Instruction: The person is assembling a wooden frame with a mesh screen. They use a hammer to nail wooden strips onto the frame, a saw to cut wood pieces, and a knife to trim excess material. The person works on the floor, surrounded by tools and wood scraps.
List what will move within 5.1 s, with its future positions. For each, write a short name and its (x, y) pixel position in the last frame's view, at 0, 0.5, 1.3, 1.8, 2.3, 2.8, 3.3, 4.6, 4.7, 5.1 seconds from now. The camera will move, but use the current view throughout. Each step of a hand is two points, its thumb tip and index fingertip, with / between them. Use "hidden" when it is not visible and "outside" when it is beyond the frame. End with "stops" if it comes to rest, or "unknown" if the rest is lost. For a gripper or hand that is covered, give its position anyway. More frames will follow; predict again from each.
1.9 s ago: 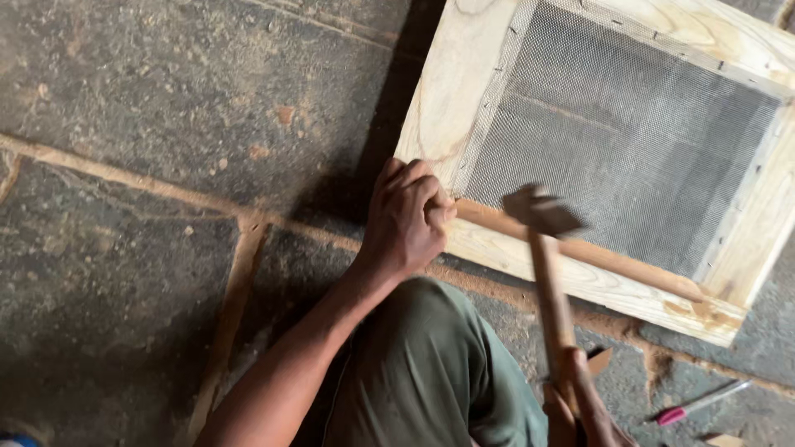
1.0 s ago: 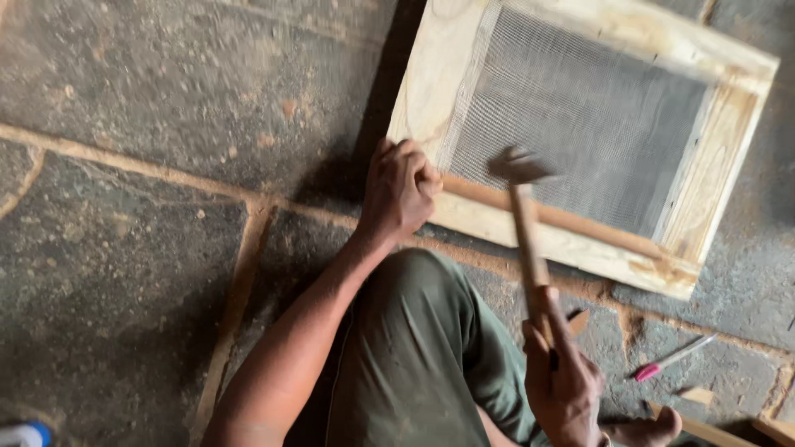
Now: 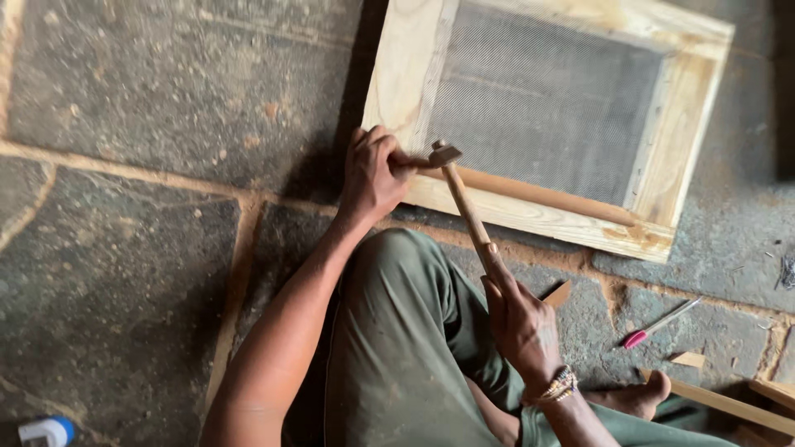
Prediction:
hammer with wooden handle: (470, 217) (537, 247) (769, 276) outside (761, 263) (648, 253) (551, 247) (526, 246) (525, 243) (533, 256)
small metal nail: hidden hidden hidden hidden hidden hidden (462, 164) (487, 177) (490, 176) hidden
left hand: (412, 166)/(398, 166) (409, 146)/(399, 136) (728, 234)/(735, 228) (726, 235)/(730, 234) (714, 256)/(705, 249) (499, 199)/(501, 186) (463, 166)/(470, 157) (483, 175)/(496, 151) (487, 178)/(499, 151) (474, 133)/(472, 101)
right hand: (490, 290)/(497, 252) (539, 323)/(567, 286) (675, 376)/(713, 344) (708, 376)/(750, 341) (693, 365)/(725, 322) (610, 323)/(642, 294) (548, 323)/(562, 288) (528, 323)/(545, 285) (530, 323)/(548, 285) (537, 332)/(558, 298)

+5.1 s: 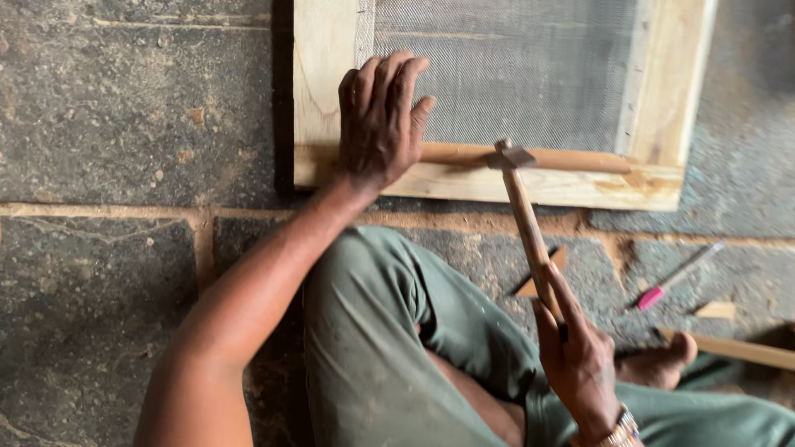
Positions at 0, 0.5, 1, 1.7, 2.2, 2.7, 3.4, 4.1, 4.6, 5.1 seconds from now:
hammer with wooden handle: (525, 226) (534, 263) (541, 216) (551, 230) (531, 204) (505, 203) (543, 193) outside outside outside
left hand: (432, 100)/(423, 62) (440, 104)/(411, 41) (445, 94)/(413, 28) (446, 94)/(409, 28) (444, 93)/(408, 30) (443, 91)/(406, 29) (432, 108)/(426, 67) (756, 193)/(764, 183) outside (632, 194)/(618, 198)
right hand: (541, 309)/(559, 269) (546, 334)/(553, 296) (554, 306)/(575, 260) (540, 299)/(556, 258) (537, 291)/(556, 254) (530, 286)/(544, 247) (555, 286)/(592, 244) (758, 400)/outside (784, 382)/outside (774, 355)/outside

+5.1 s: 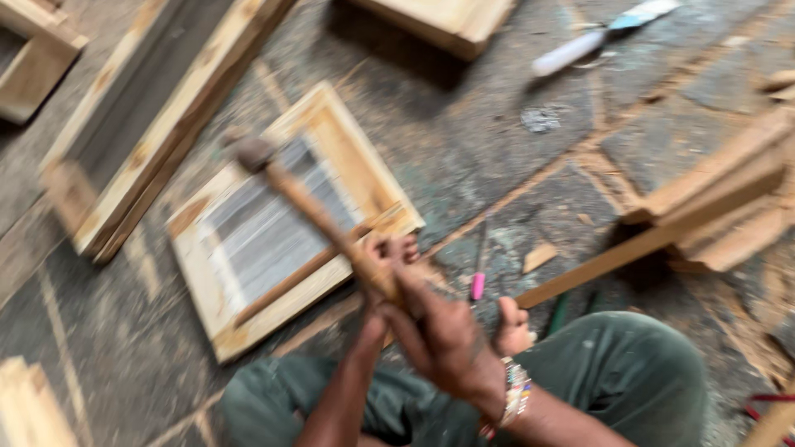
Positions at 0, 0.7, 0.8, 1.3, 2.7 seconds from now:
hammer with wooden handle: (323, 223) (371, 250) (371, 244) (358, 262) (356, 276)
small metal nail: hidden (295, 282) (299, 272) (324, 249) hidden
left hand: (396, 232)/(398, 239) (299, 282)/(301, 269) (304, 268)/(305, 258) (331, 252)/(323, 242) (296, 232)/(261, 228)
right hand: (386, 314)/(394, 265) (390, 303)/(397, 272) (391, 302)/(398, 270) (392, 320)/(392, 284) (402, 329)/(381, 291)

